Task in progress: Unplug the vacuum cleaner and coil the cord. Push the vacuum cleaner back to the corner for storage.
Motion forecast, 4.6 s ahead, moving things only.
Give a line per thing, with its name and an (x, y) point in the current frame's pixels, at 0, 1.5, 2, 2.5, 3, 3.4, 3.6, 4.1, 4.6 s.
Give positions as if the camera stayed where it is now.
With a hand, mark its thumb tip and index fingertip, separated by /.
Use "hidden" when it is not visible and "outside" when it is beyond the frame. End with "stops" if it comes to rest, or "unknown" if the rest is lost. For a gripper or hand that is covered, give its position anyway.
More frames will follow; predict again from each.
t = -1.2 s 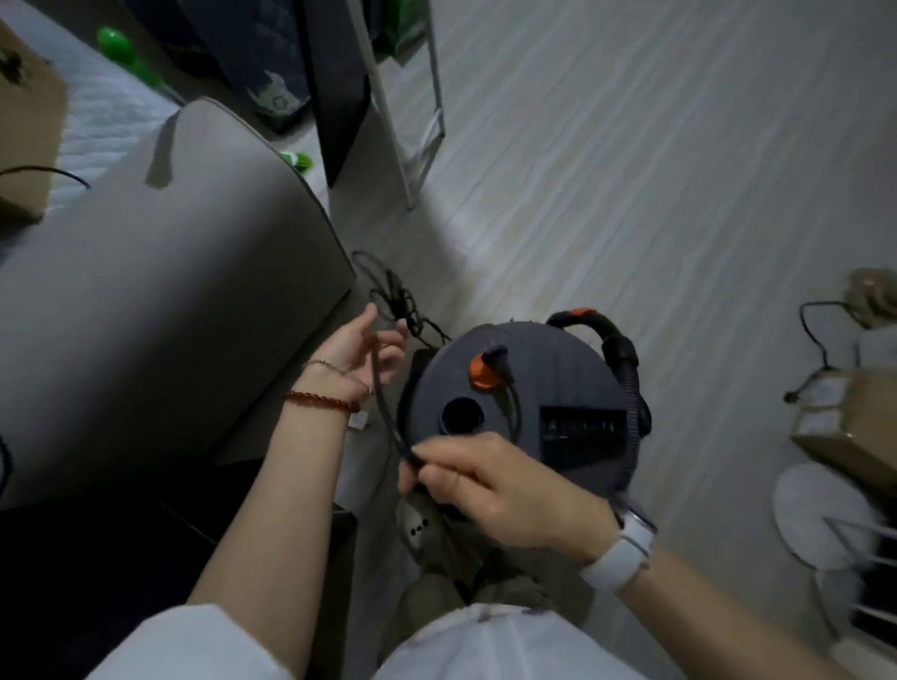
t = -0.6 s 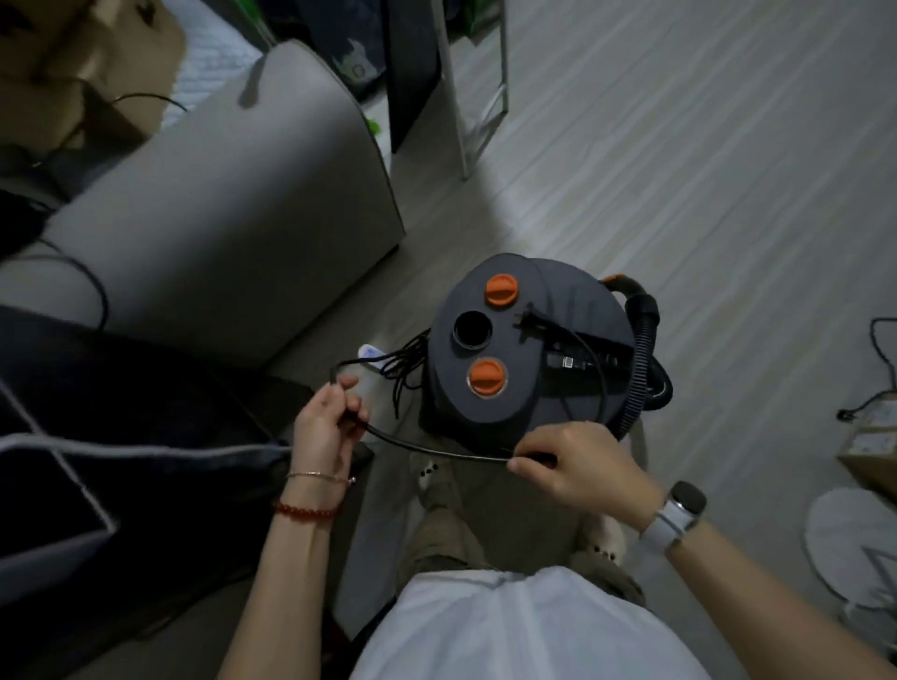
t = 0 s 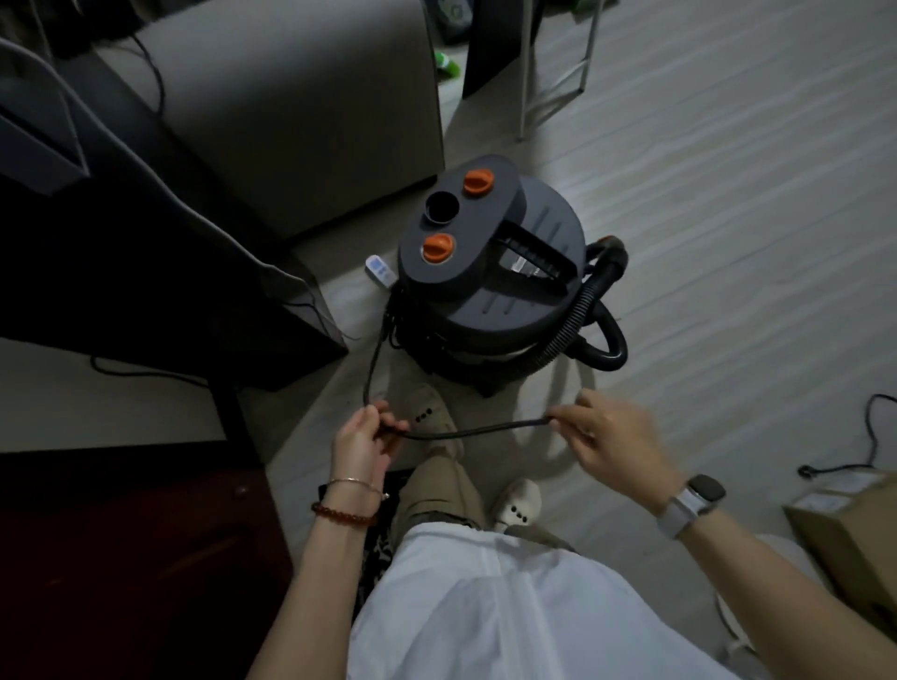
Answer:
gray canister vacuum cleaner with orange knobs: (493, 266) (482, 260) (487, 262) (537, 264) (700, 242) (804, 230) (844, 203) outside outside
black power cord: (421, 435) hidden hidden hidden (620, 223) (734, 162) (790, 113) outside outside
left hand: (372, 405)/(386, 404) (547, 325)/(556, 336) (482, 265)/(431, 244) (530, 271)/(494, 233) (695, 228)/(670, 182) (799, 202)/(807, 156) (839, 168)/(868, 124) outside outside
right hand: (553, 417)/(549, 417) (587, 275)/(579, 262) (503, 251)/(515, 244) (559, 254)/(569, 253) (735, 223)/(740, 231) (839, 214)/(842, 231) (879, 177)/(876, 200) outside outside

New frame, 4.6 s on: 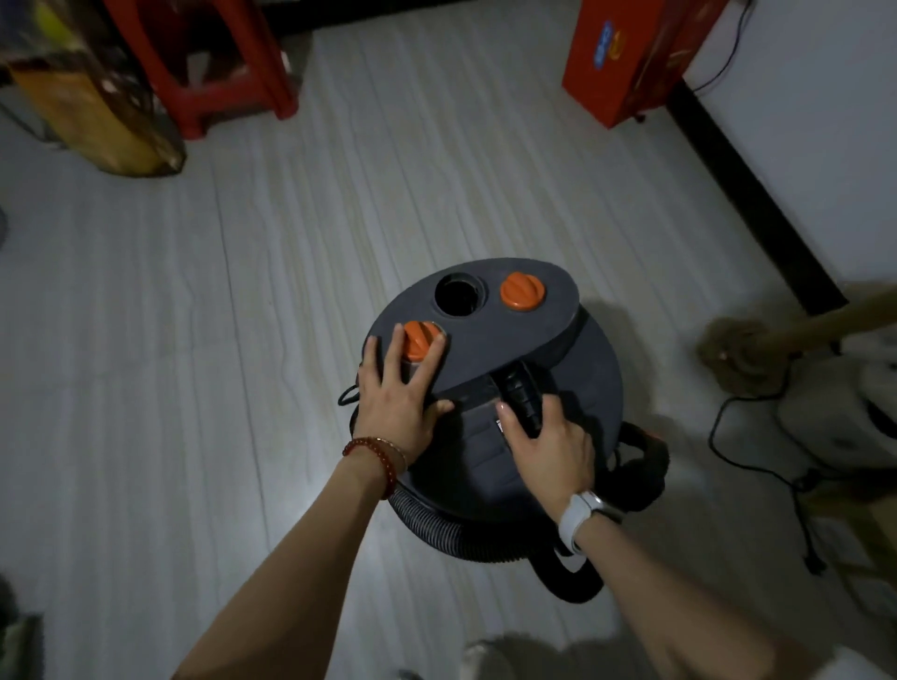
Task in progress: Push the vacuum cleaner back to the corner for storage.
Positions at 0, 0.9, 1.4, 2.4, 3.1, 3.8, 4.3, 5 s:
gray canister vacuum cleaner with orange knobs: (493, 393) (415, 25) outside outside outside outside outside outside
black power cord: (349, 395) outside outside hidden hidden hidden hidden hidden
left hand: (448, 394)/(432, 324) (395, 16)/outside outside outside outside outside outside outside
right hand: (499, 404)/(533, 401) (403, 20)/(418, 46) outside outside outside outside outside outside

